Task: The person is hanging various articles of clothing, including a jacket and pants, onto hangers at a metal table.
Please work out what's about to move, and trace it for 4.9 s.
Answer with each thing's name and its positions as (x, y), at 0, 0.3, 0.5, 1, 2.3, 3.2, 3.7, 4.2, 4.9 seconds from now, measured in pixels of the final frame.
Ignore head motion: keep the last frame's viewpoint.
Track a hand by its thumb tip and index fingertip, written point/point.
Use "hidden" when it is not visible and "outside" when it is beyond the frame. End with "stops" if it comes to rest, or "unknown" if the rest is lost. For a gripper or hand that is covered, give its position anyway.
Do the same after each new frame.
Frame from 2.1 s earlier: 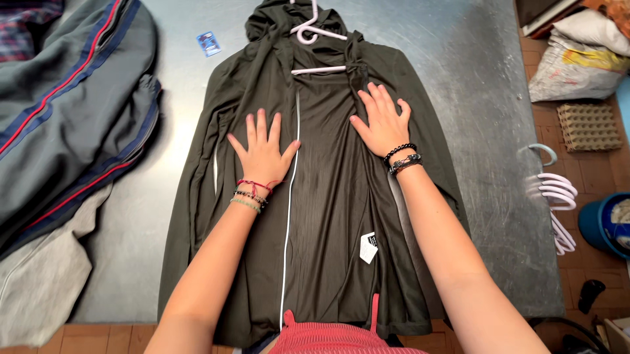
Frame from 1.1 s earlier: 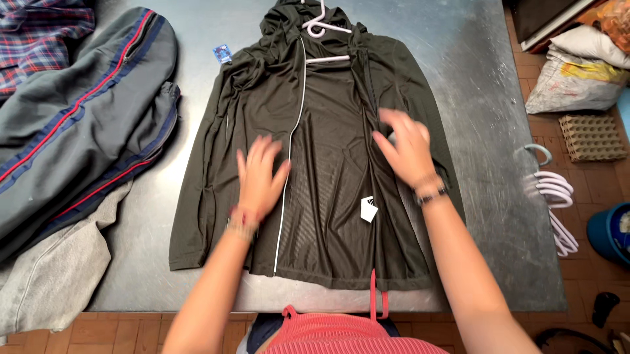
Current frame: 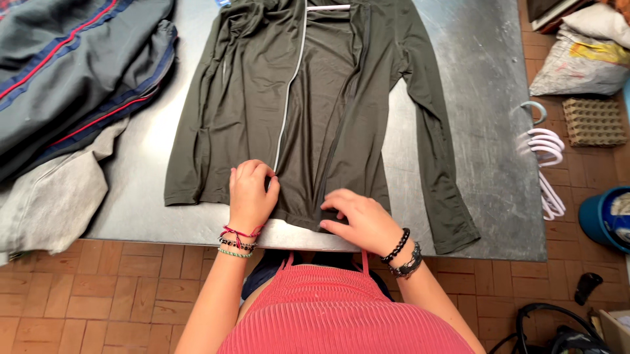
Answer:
dark olive zip-up hooded jacket: (310, 103) (300, 109) (301, 112) (303, 106) stops
left hand: (273, 180)/(270, 180) (258, 197)/(252, 198) (257, 204)/(237, 211) (238, 209)/(230, 202) (244, 197)/(236, 195) (299, 194)/(287, 194) (297, 194)/(284, 193) (301, 197)/(291, 182) (304, 203)/(301, 185)
right hand: (328, 220)/(324, 206) (336, 222)/(334, 214) (318, 230)/(323, 221) (313, 217)/(321, 218) (313, 209)/(307, 203) (310, 200)/(315, 190) (304, 200)/(315, 193) (307, 197)/(322, 193) (311, 195)/(329, 191)

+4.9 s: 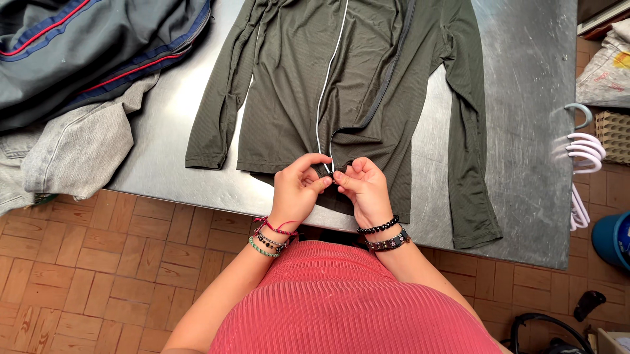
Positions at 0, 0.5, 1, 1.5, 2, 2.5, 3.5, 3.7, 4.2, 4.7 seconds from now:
dark olive zip-up hooded jacket: (345, 79) (344, 78) (342, 76) (347, 78) (349, 79) (349, 82) (330, 87) (325, 82) (323, 70) (329, 62)
left hand: (330, 179)/(329, 159) (316, 175)/(313, 153) (314, 169)/(318, 152) (322, 182)/(327, 159) (343, 151)/(330, 155) (336, 157)/(327, 160) (303, 159)/(295, 164) (297, 151)/(290, 156) (298, 139)/(280, 142) (302, 135)/(285, 136)
right hand: (336, 172)/(354, 171) (322, 184)/(323, 170) (322, 161)/(324, 161) (357, 134)/(358, 137) (350, 134)/(351, 136) (359, 117)/(360, 118) (366, 29)/(368, 26) (363, 2)/outside outside outside

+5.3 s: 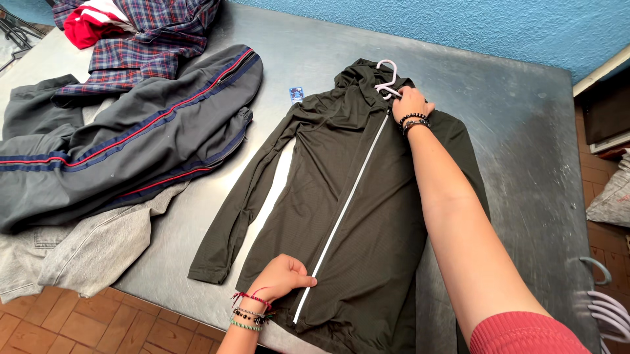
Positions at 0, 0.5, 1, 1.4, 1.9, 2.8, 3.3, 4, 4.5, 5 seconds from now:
dark olive zip-up hooded jacket: (346, 205) (351, 206) (351, 223) (344, 261) (380, 304) outside outside outside outside (611, 306)
pale pink plastic hanger: (386, 90) (389, 95) (402, 96) (422, 169) (515, 258) outside outside outside outside (604, 267)
left hand: (316, 283)/(297, 284) (318, 284)/(299, 286) (317, 286)/(306, 283) (280, 222)/(258, 199) (326, 207)/(323, 207) (412, 248)/(417, 242) (440, 262)/(442, 255) (445, 258)/(450, 259) (451, 267)/(455, 264) (452, 269)/(456, 267)
right hand: (399, 97)/(397, 94) (396, 100)/(398, 97) (412, 107)/(416, 103) (441, 192)/(437, 188) (540, 288)/(533, 276) outside unknown

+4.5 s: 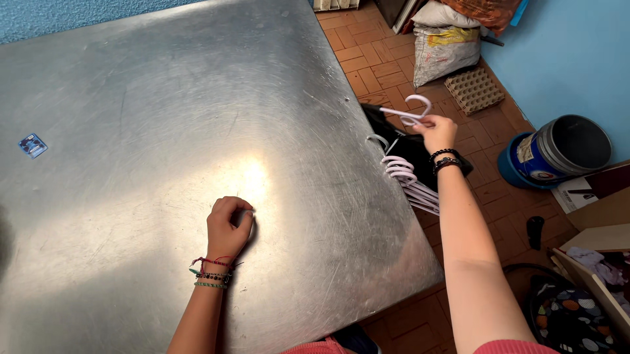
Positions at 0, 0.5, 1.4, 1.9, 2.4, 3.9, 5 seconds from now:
dark olive zip-up hooded jacket: (408, 149) (397, 155) hidden hidden hidden hidden hidden
pale pink plastic hanger: (408, 120) (382, 129) (361, 129) stops
left hand: (250, 214)/(250, 210) (252, 215)/(251, 212) (247, 218)/(245, 215) (188, 245)/(186, 236) (25, 310)/outside (34, 297)/(15, 297) outside
right hand: (412, 127)/(418, 118) (384, 139)/(383, 132) (377, 114)/(376, 111) (251, 200)/(247, 196) (140, 272)/(136, 269) (69, 299)/(58, 319) (166, 231)/(157, 215)

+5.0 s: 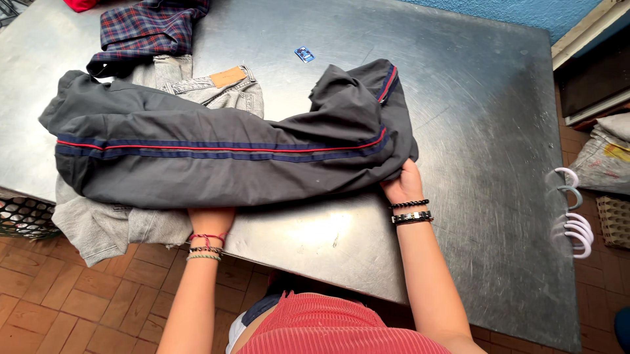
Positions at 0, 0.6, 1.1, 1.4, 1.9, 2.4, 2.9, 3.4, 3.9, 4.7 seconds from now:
gray track pants with red and navy stripe: (251, 148) (318, 186) (321, 207) (326, 214) (351, 235) (332, 271) (299, 273) (292, 326) (310, 325) (398, 230)
left hand: (237, 195)/(236, 188) (173, 162)/(173, 150) (245, 138)/(246, 123) (281, 174)/(271, 179) (294, 210)/(289, 217) (362, 194)/(312, 170) (224, 228)/(220, 194) (227, 282)/(230, 252) (226, 269)/(219, 254) (313, 133)/(300, 123)
right hand: (388, 151)/(383, 138) (422, 175)/(414, 160) (431, 191)/(420, 181) (434, 198)/(422, 192) (437, 199)/(436, 159) (395, 279)/(350, 258) (365, 287)/(371, 237) (376, 335)/(388, 289) (420, 320)/(429, 316) (551, 192)/(554, 192)

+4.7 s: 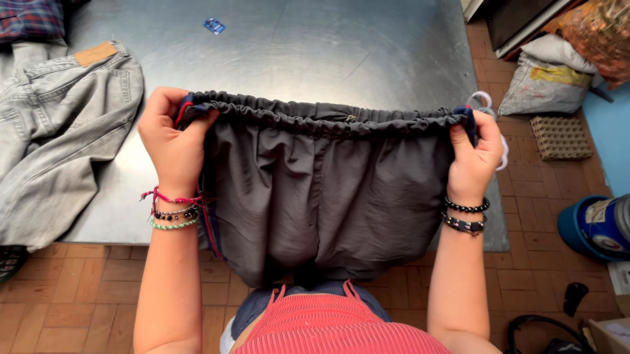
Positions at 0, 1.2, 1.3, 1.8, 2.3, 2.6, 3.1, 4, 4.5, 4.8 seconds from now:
gray track pants with red and navy stripe: (325, 187) (314, 184) (314, 182) (327, 182) (329, 183) (329, 183) (330, 178) (322, 166) stops
pale pink plastic hanger: hidden (499, 148) (499, 148) (499, 148) (503, 163) (513, 191) (607, 172) outside (334, 6) (347, 40)
left hand: (216, 108)/(196, 100) (266, 99)/(255, 91) (266, 98)/(257, 90) (267, 95)/(258, 88) (267, 95)/(258, 89) (267, 95)/(258, 89) (266, 91)/(268, 75) (256, 79)/(253, 70) (255, 76)/(252, 67) (264, 81)/(254, 69)
right hand: (454, 119)/(458, 118) (386, 109)/(398, 109) (389, 111)/(401, 107) (503, 160)/(526, 158) (503, 166)/(507, 168) (521, 171)/(525, 174) outside outside outside outside

